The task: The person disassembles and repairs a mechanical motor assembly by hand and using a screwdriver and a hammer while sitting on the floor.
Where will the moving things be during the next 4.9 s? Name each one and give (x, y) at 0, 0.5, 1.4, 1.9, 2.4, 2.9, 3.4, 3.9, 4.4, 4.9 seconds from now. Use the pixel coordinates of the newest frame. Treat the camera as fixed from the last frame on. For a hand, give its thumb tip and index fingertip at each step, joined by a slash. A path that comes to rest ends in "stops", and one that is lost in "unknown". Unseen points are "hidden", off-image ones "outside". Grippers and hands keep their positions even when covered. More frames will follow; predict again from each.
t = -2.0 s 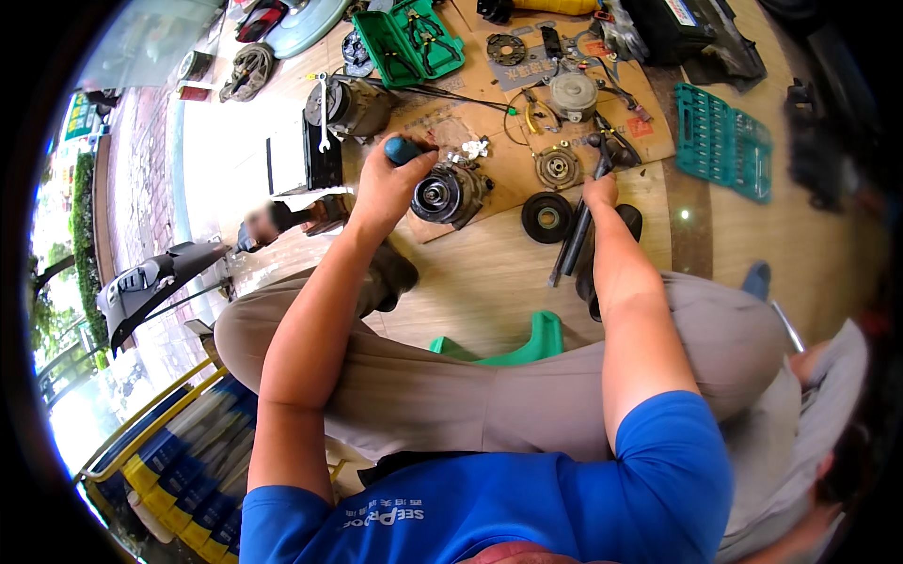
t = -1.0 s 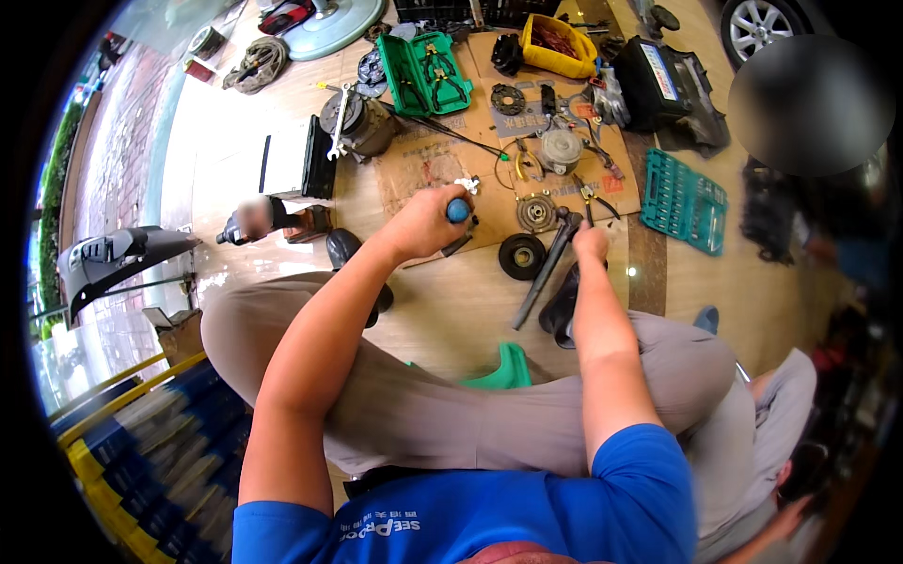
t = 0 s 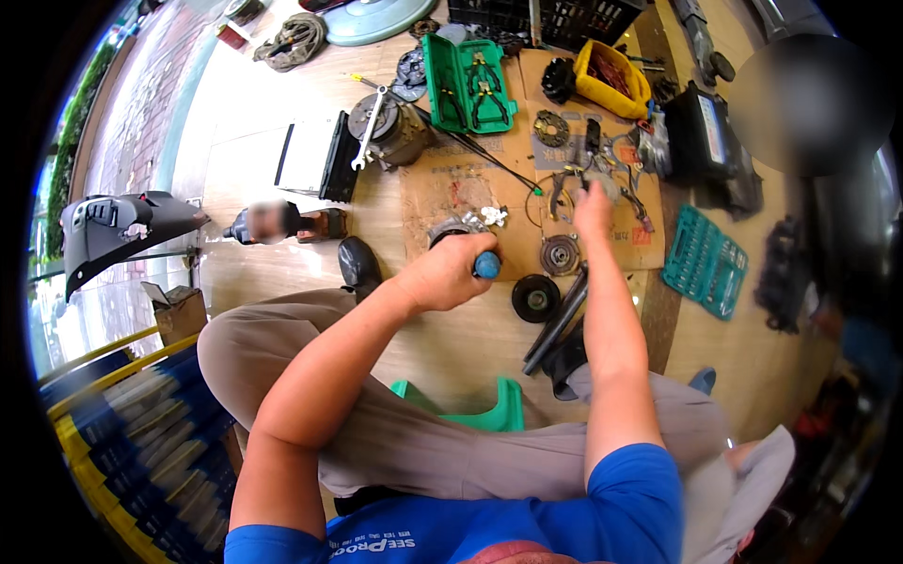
blue-handled screwdriver: (484, 264) (471, 271) (477, 221) (487, 215) (493, 229) (506, 235) (540, 272) (533, 250) (529, 243) (527, 250)
ball-peen hammer: (563, 316) (563, 316) (577, 317) (643, 355) (561, 442) (587, 461) (580, 410) (545, 410) (523, 397) (513, 396)
black-handled snap ring pliers: (584, 185) (514, 121) (493, 109) stops
left hand: (492, 275)/(499, 259) (480, 281)/(489, 264) (488, 243)/(491, 228) (487, 240)/(496, 229) (492, 254)/(502, 242) (502, 255)/(509, 241) (526, 281)/(534, 271) (542, 258)/(533, 248) (542, 254)/(532, 246) (538, 260)/(533, 252)
right hand: (584, 191)/(592, 189) (530, 119)/(538, 119) (573, 289)/(579, 293) (613, 214)/(628, 206) (569, 311)/(589, 304) (572, 329)/(595, 318) (602, 326)/(613, 319) (606, 335)/(620, 330) (602, 323)/(621, 305) (599, 324)/(615, 307)

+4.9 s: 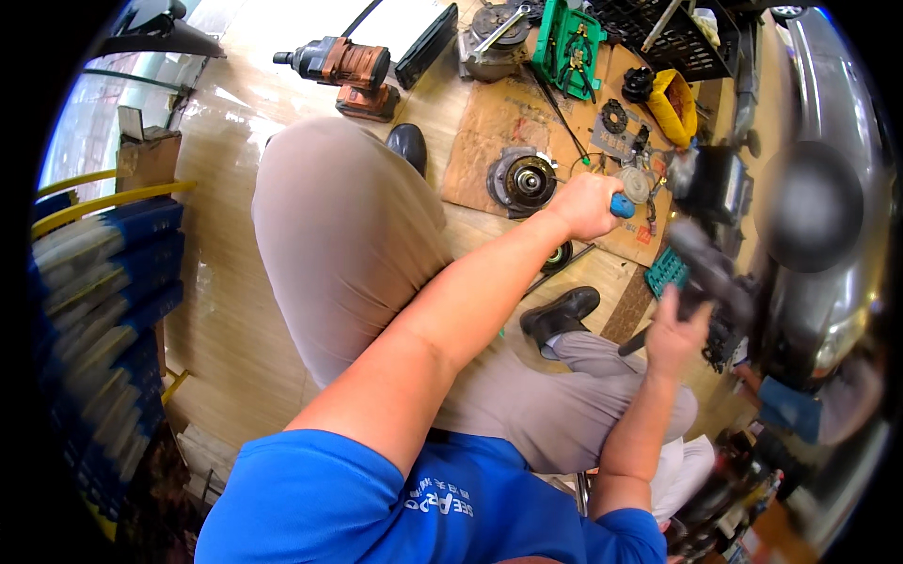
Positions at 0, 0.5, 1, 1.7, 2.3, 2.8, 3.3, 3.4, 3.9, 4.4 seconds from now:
blue-handled screwdriver: (610, 202) (609, 207) (608, 210) (590, 244) (599, 235) (603, 220) (601, 217) (600, 218) (598, 222) (601, 235)
ball-peen hammer: (686, 302) (678, 290) (654, 289) (649, 289) (666, 296) (681, 317) (647, 295) (648, 294) (643, 295) (671, 303)
left hand: (617, 214)/(613, 205) (616, 215)/(612, 208) (611, 221)/(609, 214) (589, 252)/(592, 244) (601, 245)/(600, 234) (604, 231)/(605, 221) (607, 230)/(603, 221) (605, 231)/(602, 222) (597, 235)/(602, 226) (603, 245)/(605, 234)
right hand: (666, 280)/(678, 272) (647, 277)/(659, 266) (639, 282)/(652, 274) (634, 282)/(638, 287) (649, 286)/(653, 291) (657, 296)/(671, 288) (641, 291)/(656, 280) (634, 289)/(648, 277) (627, 291)/(641, 279) (654, 291)/(661, 291)

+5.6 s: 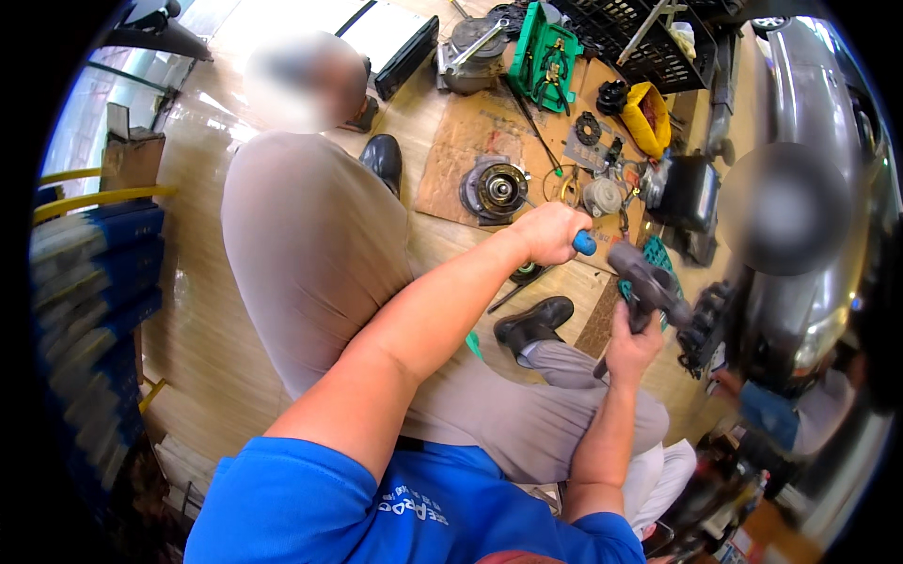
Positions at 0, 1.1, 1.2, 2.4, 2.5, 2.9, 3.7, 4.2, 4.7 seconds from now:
blue-handled screwdriver: (571, 235) (563, 238) (564, 237) (551, 248) (547, 254) (539, 259) (566, 253) (556, 240) (568, 240)
ball-peen hammer: (638, 314) (611, 314) (611, 313) (604, 309) (601, 306) (601, 303) (624, 304) stops
left hand: (570, 247)/(575, 238) (567, 250)/(566, 242) (567, 250)/(567, 243) (551, 259)/(562, 249) (545, 264)/(558, 253) (538, 266)/(552, 258) (564, 255)/(576, 245) (554, 244)/(561, 232) (567, 244)/(574, 232)
right hand: (623, 305)/(637, 295) (597, 310)/(611, 297) (598, 310)/(612, 297) (588, 302)/(600, 291) (585, 301)/(595, 291) (585, 301)/(595, 292) (603, 297)/(609, 291) stops

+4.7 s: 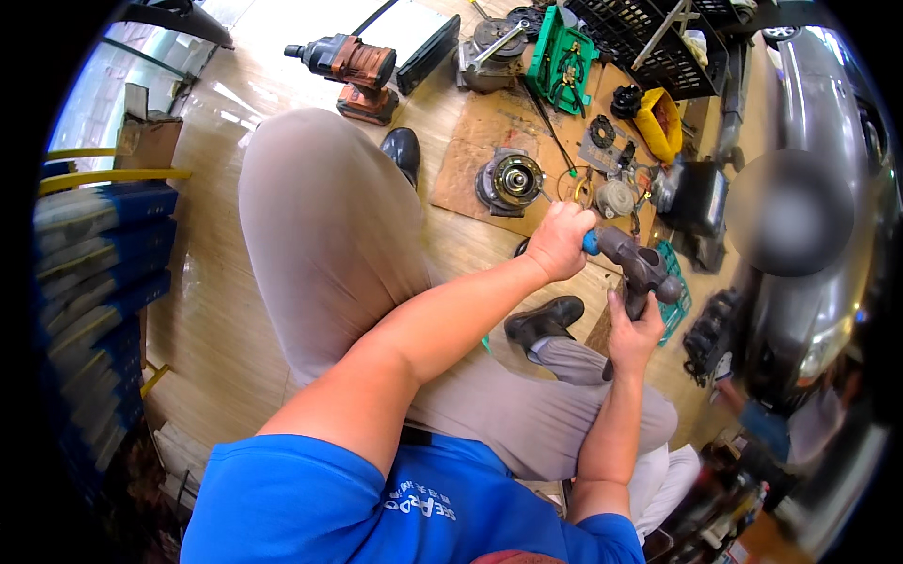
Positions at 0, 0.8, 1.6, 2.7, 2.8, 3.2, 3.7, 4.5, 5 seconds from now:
blue-handled screwdriver: (583, 235) (578, 226) (574, 230) (574, 253) (573, 248) (575, 232) (570, 231) (566, 234) (541, 258)
ball-peen hammer: (634, 300) (633, 304) (623, 319) (640, 315) (640, 315) (638, 313) (615, 313) (603, 310) (599, 301)
left hand: (582, 240)/(589, 227) (576, 232)/(583, 221) (574, 233)/(581, 223) (574, 258)/(581, 250) (571, 253)/(581, 242) (571, 237)/(578, 226) (574, 239)/(575, 228) (569, 242)/(570, 232) (539, 260)/(549, 254)
right hand: (613, 291)/(627, 285) (617, 296)/(632, 285) (603, 309)/(619, 296) (622, 300)/(632, 302) (622, 301)/(633, 301) (619, 300)/(630, 301) (601, 309)/(615, 300) (591, 308)/(603, 297) (582, 295)/(587, 300)

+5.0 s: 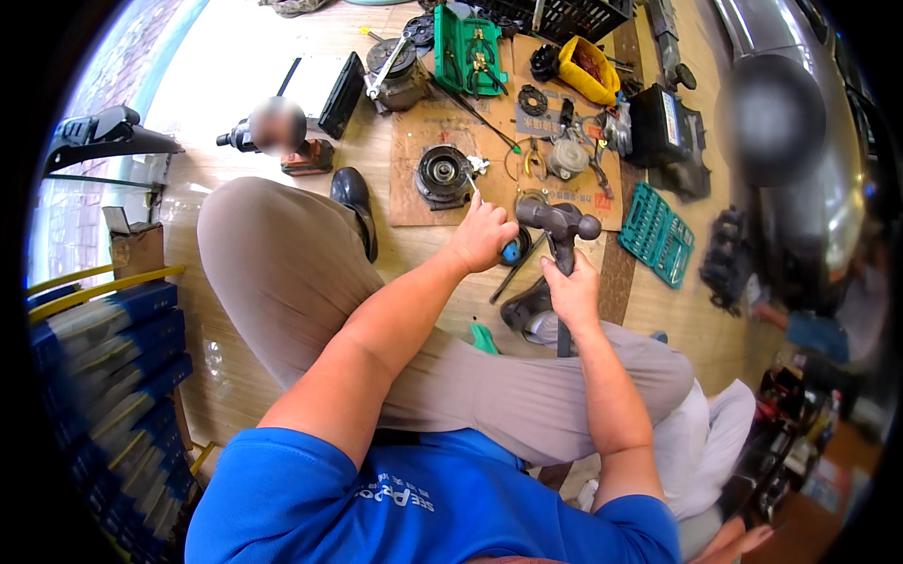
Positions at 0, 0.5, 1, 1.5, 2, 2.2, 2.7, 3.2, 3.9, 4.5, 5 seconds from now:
blue-handled screwdriver: (501, 240) (508, 228) (515, 213) (508, 202) (507, 228) (513, 223) (505, 212) (513, 207) (517, 201) (520, 201) (515, 195)
ball-peen hammer: (564, 261) (573, 252) (590, 287) (570, 284) (553, 270) (565, 264) (571, 254) (568, 240) (561, 279) (553, 280) (544, 271)
left hand: (500, 242)/(507, 233) (505, 232)/(513, 220) (515, 219)/(518, 205) (512, 211)/(514, 197) (508, 229)/(513, 219) (510, 230)/(518, 218) (506, 215)/(511, 207) (507, 208)/(513, 205) (517, 206)/(521, 199) stops
right hand: (545, 260)/(553, 263) (552, 251)/(561, 256) (563, 269)/(573, 259) (547, 270)/(557, 258) (533, 268)/(541, 270) (540, 263)/(550, 273) (549, 248)/(559, 264) (553, 221)/(555, 232) (550, 261)/(554, 265) (544, 271)/(548, 274) (528, 267)/(534, 268)

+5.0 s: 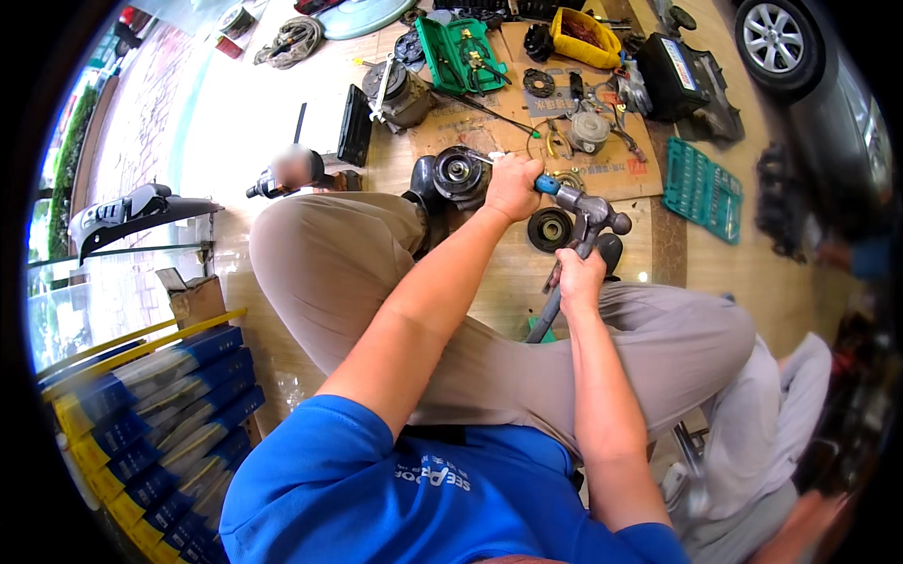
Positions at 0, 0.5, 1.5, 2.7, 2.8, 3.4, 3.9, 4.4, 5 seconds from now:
blue-handled screwdriver: (535, 179) (505, 134) (438, 128) (452, 125) (452, 126) (451, 123) stops
ball-peen hammer: (580, 250) (608, 257) (635, 110) (512, 84) (519, 101) (521, 97) (506, 97) (496, 107) (493, 94)
left hand: (542, 183)/(539, 178) (528, 134)/(508, 134) (461, 127)/(450, 128) (477, 125)/(469, 128) (476, 125)/(470, 129) (475, 125)/(468, 127) stops
right hand: (563, 249)/(569, 249) (594, 239)/(601, 240) (600, 101)/(607, 103) (507, 93)/(509, 76) (514, 106)/(514, 91) (515, 101)/(515, 96) (500, 102)/(498, 94) (482, 110)/(487, 96) (491, 104)/(491, 91)

